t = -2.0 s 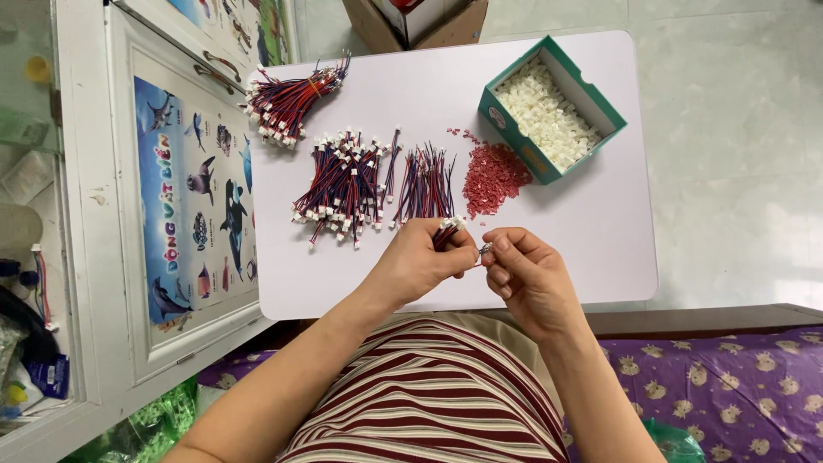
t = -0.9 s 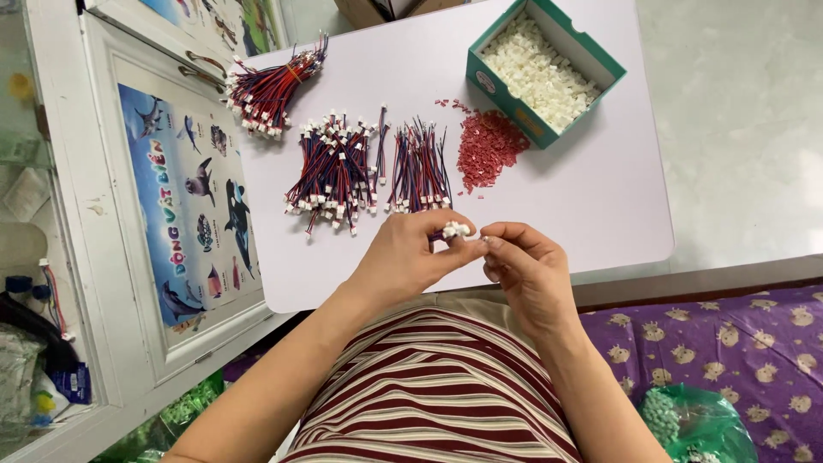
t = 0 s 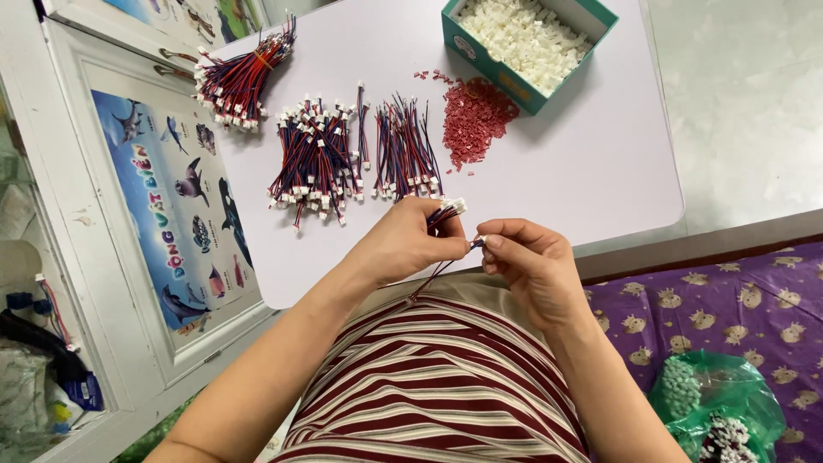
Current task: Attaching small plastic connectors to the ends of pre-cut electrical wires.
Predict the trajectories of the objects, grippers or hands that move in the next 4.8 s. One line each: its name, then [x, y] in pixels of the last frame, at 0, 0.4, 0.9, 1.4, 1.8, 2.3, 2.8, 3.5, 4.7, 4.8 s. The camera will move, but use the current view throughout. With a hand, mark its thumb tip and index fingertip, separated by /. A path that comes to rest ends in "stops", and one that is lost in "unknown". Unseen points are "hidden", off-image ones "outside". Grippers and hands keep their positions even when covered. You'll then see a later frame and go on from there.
bunch of wires with white connectors: [444, 212] [443, 231] [369, 162] [274, 153] [275, 172] [414, 194] [410, 198] [392, 181] [399, 195] [403, 198]
red, blue and black wire lead: [445, 265] [465, 247] hidden hidden hidden hidden hidden hidden hidden hidden
red, blue and black wire lead: hidden hidden hidden hidden hidden hidden [436, 176] [433, 172] [438, 205] [445, 212]
left hand: [462, 250]/[452, 252] [464, 243]/[460, 249] [382, 168]/[383, 168] [295, 151]/[291, 157] [295, 167]/[289, 166] [421, 198]/[415, 186] [424, 204]/[418, 204] [432, 176]/[430, 188] [427, 207]/[424, 217] [429, 212]/[426, 221]
right hand: [493, 238]/[484, 228] [485, 243]/[475, 238] [547, 237]/[541, 270] [556, 234]/[571, 268] [566, 235]/[578, 268] [435, 212]/[448, 205] [442, 207]/[456, 209] [449, 221]/[438, 224] [477, 199]/[461, 192] [478, 212]/[464, 200]

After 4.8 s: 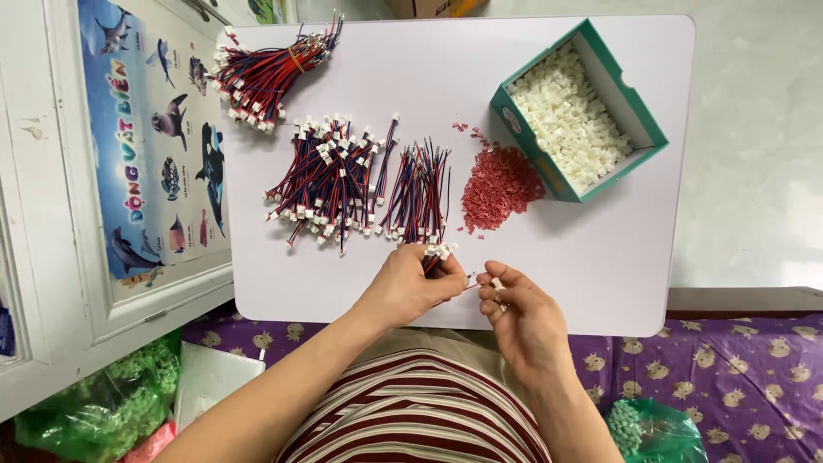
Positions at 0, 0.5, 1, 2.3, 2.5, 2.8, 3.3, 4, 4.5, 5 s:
bunch of wires with white connectors: [435, 260] [439, 266] [435, 270] [437, 276] [437, 277] [436, 264] [433, 269] [436, 271] [444, 302] [428, 269]
red, blue and black wire lead: [471, 282] [467, 299] [457, 309] [458, 317] [456, 319] [462, 297] [455, 310] [462, 291] [466, 287] [457, 287]
small white plastic connector: [496, 283] [479, 290] [477, 292] [482, 297] [480, 297] [484, 280] [479, 290] [473, 282] [478, 284] [470, 285]
left hand: [459, 283]/[452, 289] [466, 293]/[456, 304] [463, 298]/[454, 309] [462, 306]/[455, 314] [463, 306]/[456, 314] [464, 295]/[456, 305] [459, 300]/[445, 310] [463, 289]/[456, 294] [452, 306]/[452, 283] [445, 290]/[438, 290]
right hand: [501, 289]/[488, 268] [484, 296]/[471, 284] [488, 293]/[478, 283] [495, 294]/[483, 288] [496, 296]/[482, 286] [497, 288]/[485, 274] [490, 293]/[480, 280] [480, 284]/[471, 275] [489, 283]/[481, 275] [480, 286]/[472, 279]

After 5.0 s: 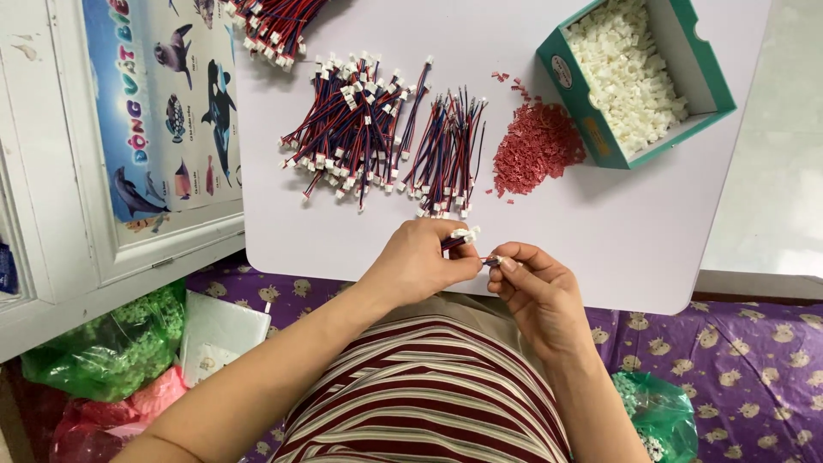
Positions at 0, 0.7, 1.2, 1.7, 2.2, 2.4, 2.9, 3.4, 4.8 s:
bunch of wires with white connectors: [457, 239] [451, 248] [437, 225] [444, 210] [441, 218] [434, 201] [455, 234] [450, 229] [455, 246]
red, blue and black wire lead: [485, 261] [481, 264] [460, 226] hidden hidden hidden hidden hidden hidden
red, blue and black wire lead: hidden hidden hidden [497, 198] [480, 226] [466, 234] [494, 255] [488, 247] [485, 272]
small white plastic connector: [498, 260] [490, 262] [467, 222] hidden hidden hidden hidden hidden hidden
left hand: [474, 264]/[465, 263] [474, 272]/[465, 272] [458, 239]/[456, 242] [467, 211]/[472, 222] [478, 236]/[474, 239] [468, 205]/[468, 214] [490, 248]/[486, 259] [481, 251]/[479, 261] [481, 272]/[477, 279]
right hand: [509, 261]/[500, 253] [501, 265]/[492, 254] [481, 224]/[477, 222] [478, 243]/[488, 246] [470, 266]/[478, 270] [456, 286]/[464, 281] [516, 238]/[503, 241] [512, 236]/[499, 243] [507, 260]/[496, 262]

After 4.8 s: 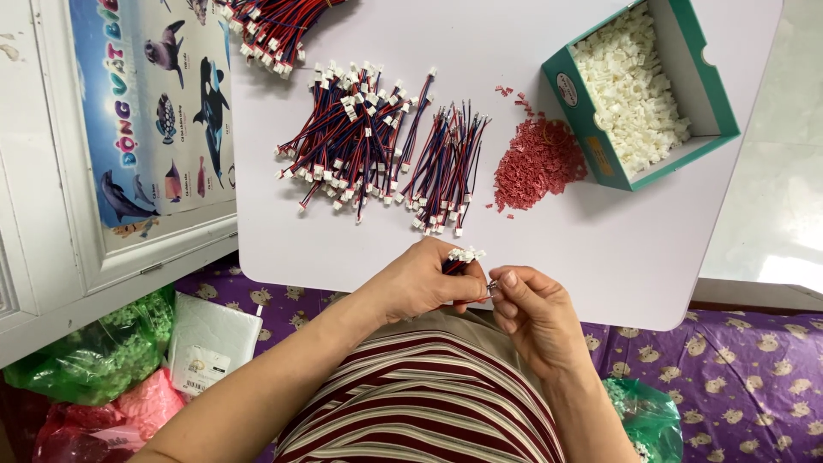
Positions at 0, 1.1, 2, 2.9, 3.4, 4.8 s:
bunch of wires with white connectors: [458, 262] [459, 257] [456, 249] [459, 256] [449, 263] [434, 241]
red, blue and black wire lead: [487, 289] [484, 290] [483, 277] [484, 282] [469, 276] hidden
small white plastic connector: [495, 283] [493, 284] [491, 273] [494, 278] [476, 276] hidden
left hand: [484, 291]/[480, 297] [480, 289]/[473, 297] [481, 278]/[475, 289] [474, 281]/[464, 277] [472, 275]/[455, 273] [465, 267]/[463, 273]
right hand: [510, 276]/[498, 278] [504, 287]/[493, 275] [497, 279]/[487, 267] [504, 280]/[493, 271] [488, 261]/[478, 259] [483, 315]/[477, 304]

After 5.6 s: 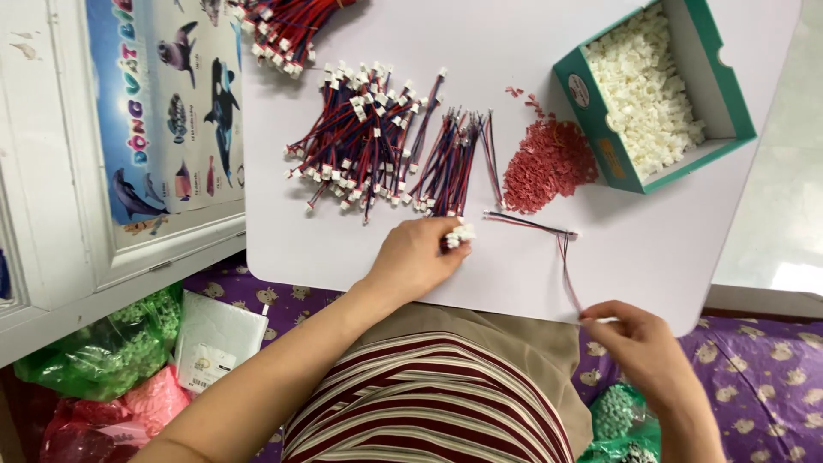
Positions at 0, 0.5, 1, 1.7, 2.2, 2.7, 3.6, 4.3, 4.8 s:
bunch of wires with white connectors: [457, 237] [493, 250] [494, 265] [475, 274] [469, 263] [462, 236] [470, 263] [472, 272] [476, 283]
splayed red and black wire lead: [568, 277] [541, 286] [648, 267] stops
red, blue and black wire lead: [530, 224] hidden hidden [524, 265] [507, 249] [479, 280] [501, 284] [498, 297] [500, 311]
small white plastic connector: hidden hidden hidden hidden hidden hidden [527, 290] [512, 290] [507, 306]
left hand: [469, 248]/[459, 236] [488, 259]/[491, 239] [472, 262]/[486, 251] [503, 287]/[499, 274] [500, 289]/[500, 286] [495, 250]/[496, 254] [494, 284]/[488, 287] [489, 295]/[481, 301] [494, 306]/[489, 308]
right hand: [596, 321]/[589, 320] [571, 329]/[564, 325] [574, 298]/[572, 292] [521, 310]/[504, 311] [497, 302]/[505, 304] [470, 334]/[465, 314] [533, 292]/[516, 265] [528, 293]/[512, 283] [521, 304]/[505, 302]

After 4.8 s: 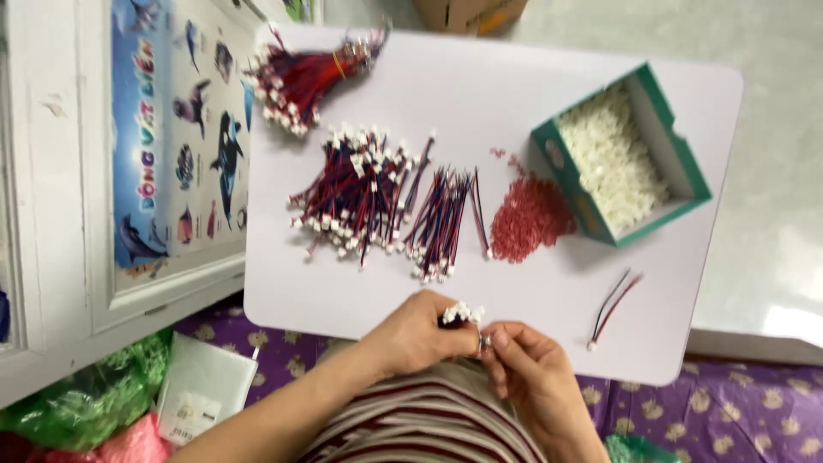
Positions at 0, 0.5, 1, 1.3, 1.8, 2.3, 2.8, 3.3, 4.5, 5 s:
bunch of wires with white connectors: [458, 315] [458, 314] [454, 305] [455, 302] [455, 296] [463, 305] [456, 301] [457, 291] [461, 239] [486, 275]
red, blue and black wire lead: [481, 342] [480, 343] [479, 333] [478, 332] [473, 327] [489, 318] [485, 313] [486, 308] hidden hidden
small white plastic connector: [489, 338] [486, 337] [491, 325] [489, 326] [481, 324] [487, 319] [494, 313] [497, 304] hidden hidden
left hand: [474, 337]/[470, 340] [473, 339]/[469, 346] [472, 329]/[467, 338] [471, 330]/[469, 339] [471, 326]/[467, 336] [484, 319]/[473, 321] [476, 317]/[459, 313] [475, 310]/[455, 311] [476, 251]/[467, 258] [503, 280]/[490, 285]
right hand: [501, 336]/[487, 334] [497, 339]/[488, 338] [503, 328]/[489, 316] [501, 328]/[488, 314] [489, 330]/[482, 314] [502, 319]/[493, 310] [505, 315]/[499, 303] [507, 311]/[500, 294] unknown

